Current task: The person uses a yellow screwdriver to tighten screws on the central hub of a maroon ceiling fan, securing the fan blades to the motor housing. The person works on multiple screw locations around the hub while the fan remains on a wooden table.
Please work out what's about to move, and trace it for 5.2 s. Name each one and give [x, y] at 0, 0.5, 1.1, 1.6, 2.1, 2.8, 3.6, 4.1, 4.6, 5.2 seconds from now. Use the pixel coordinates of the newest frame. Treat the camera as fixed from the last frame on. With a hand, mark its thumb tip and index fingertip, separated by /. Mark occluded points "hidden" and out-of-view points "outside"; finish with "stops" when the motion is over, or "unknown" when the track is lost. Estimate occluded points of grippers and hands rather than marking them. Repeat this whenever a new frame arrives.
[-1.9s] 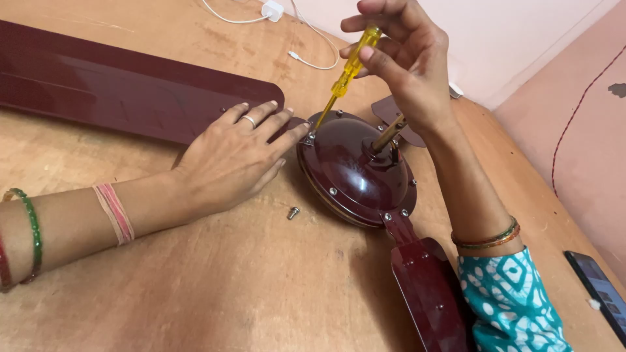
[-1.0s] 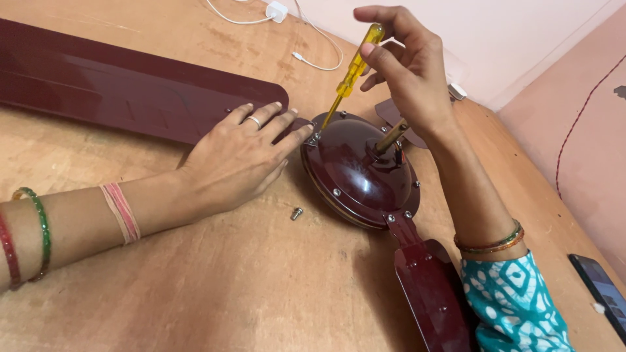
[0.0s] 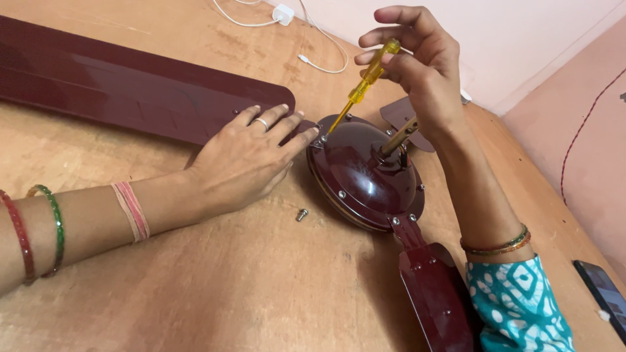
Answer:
yellow screwdriver: [362, 88] [356, 83] [356, 83] [359, 87] [362, 83] [371, 93] [370, 95] [370, 95] [381, 95] [417, 107]
small silver screw: [324, 139] [325, 138] [324, 139] [324, 135] [325, 138] [321, 162] [285, 187] stops
left hand: [285, 165]/[308, 124] [286, 163]/[312, 125] [282, 162]/[314, 126] [285, 166]/[310, 128] [288, 166]/[311, 126] [298, 167]/[311, 125] [294, 168]/[312, 128] [290, 175]/[311, 128] [288, 174]/[312, 128] [286, 164]/[309, 127]
right hand: [389, 59]/[382, 18] [367, 53]/[370, 29] [376, 58]/[372, 26] [379, 70]/[372, 29] [385, 53]/[380, 24] [388, 49]/[375, 34] [381, 49]/[371, 37] [378, 50]/[370, 36] [399, 49]/[390, 37] [445, 57]/[435, 38]

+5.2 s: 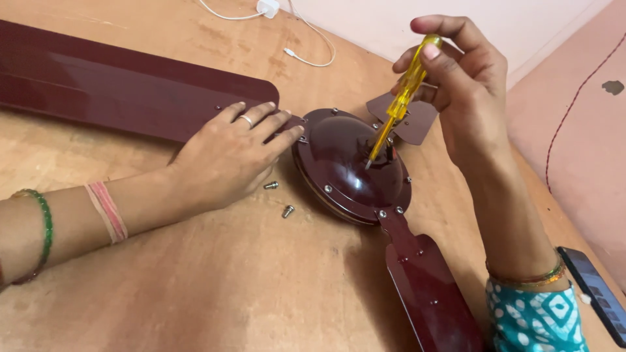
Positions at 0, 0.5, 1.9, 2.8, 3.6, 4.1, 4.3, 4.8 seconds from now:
yellow screwdriver: [402, 101] [394, 132] [419, 151] [418, 158] [422, 164] stops
left hand: [271, 162]/[294, 124] [269, 159]/[289, 126] [370, 218]/[379, 185] [398, 167]/[412, 165] [404, 189]/[403, 184] [413, 179]/[408, 179] [412, 183]/[402, 178] [411, 183]/[400, 181]
right hand: [429, 49]/[418, 29] [408, 88]/[398, 66] [431, 117]/[429, 103] [432, 132]/[426, 116] [442, 132]/[461, 119] [441, 129]/[459, 121] [450, 136]/[458, 125] [451, 136]/[454, 122]

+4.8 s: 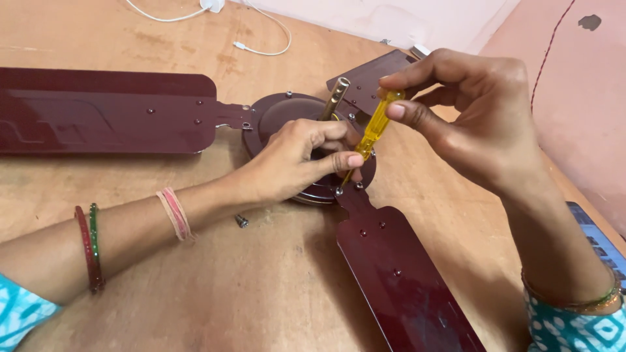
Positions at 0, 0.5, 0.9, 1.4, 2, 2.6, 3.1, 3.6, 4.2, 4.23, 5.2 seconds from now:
left hand: [363, 160]/[355, 159] [366, 160]/[361, 156] [366, 158]/[363, 154] [367, 155]/[365, 158] [363, 145]/[363, 157] [367, 157]/[360, 157] [365, 156]/[363, 157] [368, 155]/[343, 162] [365, 158]/[359, 162] [365, 159]/[359, 162] [362, 171]/[357, 161]
right hand: [392, 104]/[394, 88] [393, 98]/[403, 82] [404, 102]/[399, 84] [402, 100]/[393, 78] [404, 93]/[409, 77] [399, 91]/[413, 75] [411, 96]/[406, 78] [402, 87]/[418, 75] [406, 90]/[413, 76] [406, 89]/[412, 76] [420, 105]/[408, 86]

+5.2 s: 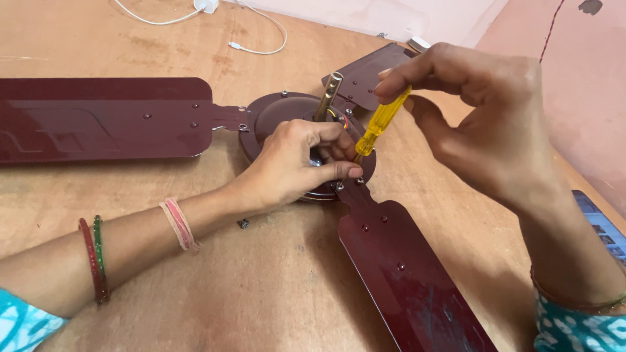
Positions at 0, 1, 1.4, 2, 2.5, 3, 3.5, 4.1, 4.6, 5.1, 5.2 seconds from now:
right hand: [411, 101]/[398, 82] [412, 97]/[400, 80] [395, 85]/[411, 74] [405, 90]/[400, 70] [401, 83]/[408, 70] [403, 81]/[420, 80] [393, 90]/[412, 72] [399, 92]/[405, 72] [413, 88]/[409, 71] [409, 88]/[410, 72] [418, 83]/[412, 71]

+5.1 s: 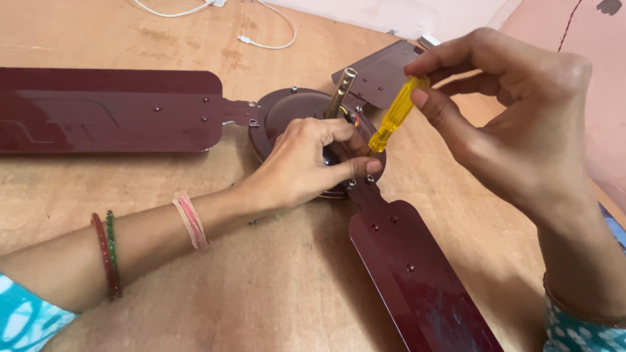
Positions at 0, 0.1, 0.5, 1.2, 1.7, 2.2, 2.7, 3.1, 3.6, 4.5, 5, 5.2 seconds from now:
right hand: [426, 87]/[428, 70] [435, 81]/[430, 70] [417, 85]/[430, 77] [420, 81]/[439, 79] [429, 87]/[431, 73] [418, 83]/[431, 71] [426, 90]/[425, 73] [430, 99]/[410, 74] [386, 108]/[389, 85] [385, 145]/[372, 109] [389, 137]/[376, 83] [397, 120]/[397, 80]

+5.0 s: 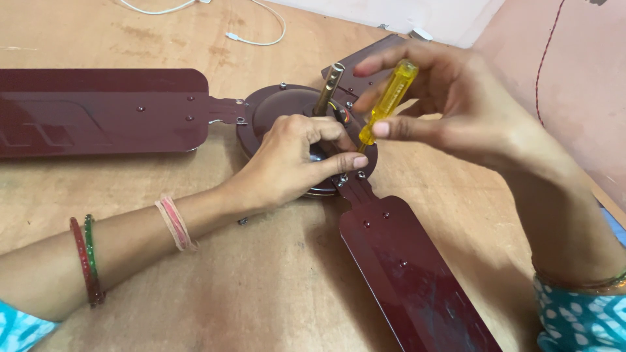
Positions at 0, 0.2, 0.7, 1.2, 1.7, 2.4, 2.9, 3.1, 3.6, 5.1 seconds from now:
yellow screwdriver: [377, 119] [377, 120] [374, 121] [375, 119] [370, 119] [359, 108] [359, 107] [365, 108] [362, 108] [367, 111]
left hand: [363, 161]/[353, 155] [362, 163]/[348, 159] [361, 165]/[344, 159] [359, 163]/[345, 156] [362, 167]/[340, 160] [355, 157]/[348, 148] [353, 145]/[347, 149] [356, 144]/[351, 145] [353, 147]/[348, 148] [350, 156]/[344, 152]
right hand: [377, 131]/[362, 76] [384, 113]/[383, 73] [387, 113]/[388, 67] [403, 105]/[392, 62] [382, 98]/[386, 58] [357, 138]/[348, 127] [362, 124]/[351, 124] [358, 137]/[358, 124] [364, 130]/[360, 124] [365, 134]/[358, 130]

